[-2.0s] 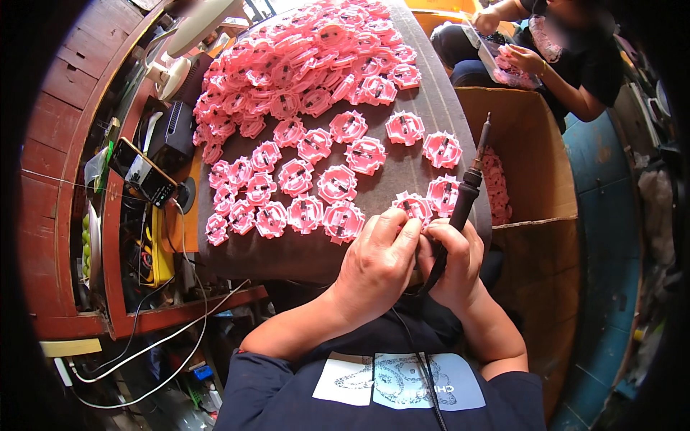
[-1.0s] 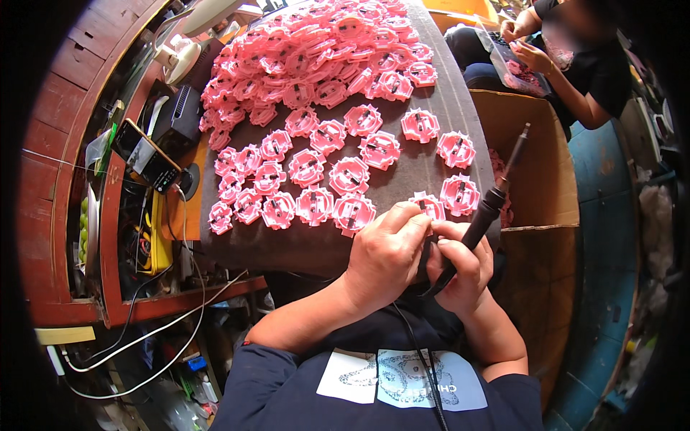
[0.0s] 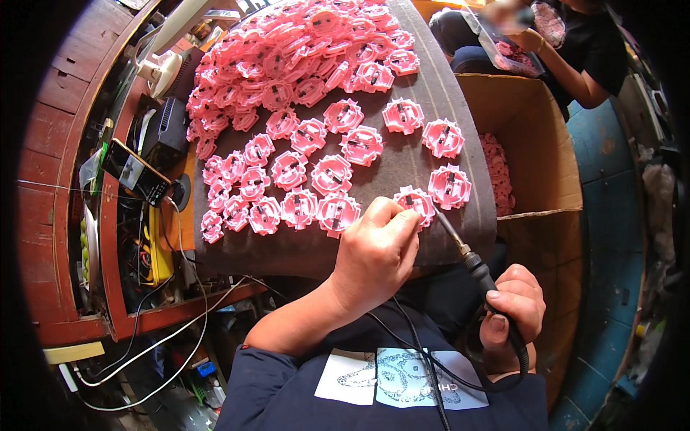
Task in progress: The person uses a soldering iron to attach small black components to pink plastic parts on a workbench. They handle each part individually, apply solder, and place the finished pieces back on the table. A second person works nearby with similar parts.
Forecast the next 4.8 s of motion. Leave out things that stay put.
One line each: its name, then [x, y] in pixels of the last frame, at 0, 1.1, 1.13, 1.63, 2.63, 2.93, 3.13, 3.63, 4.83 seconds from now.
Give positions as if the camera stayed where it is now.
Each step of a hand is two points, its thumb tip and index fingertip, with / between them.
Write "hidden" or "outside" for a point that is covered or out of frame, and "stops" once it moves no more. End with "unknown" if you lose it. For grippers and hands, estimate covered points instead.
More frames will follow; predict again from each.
black soldering iron: [481, 276] [458, 283] [458, 283] [459, 284] [485, 177] [474, 175] [476, 176] [489, 176] [483, 203]
pink plastic part: [414, 206] [413, 206] [413, 206] [414, 205] [412, 206] [413, 207] [414, 206] [419, 204] [471, 183]
pink plastic part: [443, 138] [443, 138] [443, 138] [443, 138] [443, 138] [443, 138] [443, 138] [443, 138] [432, 209]
left hand: [412, 230]/[418, 219] [414, 228]/[419, 217] [414, 228]/[418, 219] [415, 226]/[420, 217] [412, 226]/[417, 216] [414, 227]/[417, 215] [415, 227]/[418, 214] [420, 225]/[423, 213] [412, 235]/[437, 205]
right hand: [483, 318]/[491, 295] [448, 331]/[455, 306] [448, 332]/[454, 306] [449, 332]/[454, 307] [426, 234]/[457, 207] [423, 233]/[447, 204] [424, 232]/[448, 205] [431, 230]/[461, 202] [435, 239]/[458, 232]

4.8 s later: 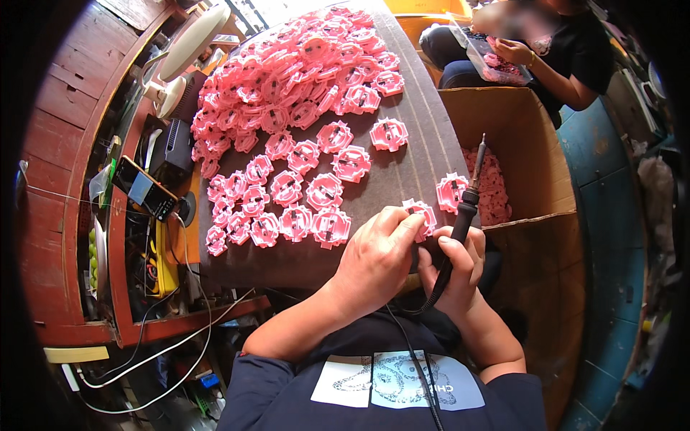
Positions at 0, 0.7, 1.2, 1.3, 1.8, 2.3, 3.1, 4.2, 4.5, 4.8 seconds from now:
black soldering iron: [467, 211] [462, 208] [467, 192] [469, 191] [464, 215] [479, 238] [460, 292] [479, 276] [479, 240] [459, 203]
left hand: [401, 246]/[423, 216] [411, 247]/[423, 218] [419, 241]/[424, 230] [419, 240]/[423, 231] [416, 239]/[420, 228] stops
right hand: [423, 248]/[442, 239] [428, 243]/[438, 237] [430, 243]/[447, 223] [431, 241]/[447, 221] [424, 249]/[436, 243] [455, 300]/[475, 258] [461, 318]/[460, 306] [465, 311]/[475, 294] [453, 272]/[463, 259] [425, 248]/[440, 220]

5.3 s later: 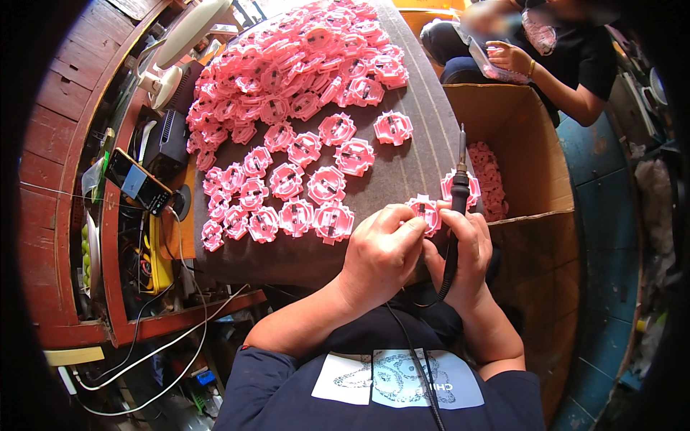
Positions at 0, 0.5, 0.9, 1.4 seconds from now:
black soldering iron: [459, 194] [461, 194] [481, 175] [443, 200]
pink plastic part: [460, 189] [460, 188] [477, 173] hidden
pink plastic part: [424, 214] [422, 214] [440, 192] [439, 192]
pink plastic part: [333, 222] [333, 222] [337, 219] [398, 225]
left hand: [420, 237]/[425, 222] [418, 234]/[424, 222] [351, 251]/[349, 226] [402, 252]/[395, 230]
right hand: [429, 239]/[444, 211] [428, 237]/[446, 210] [445, 215]/[462, 185] [421, 237]/[426, 221]

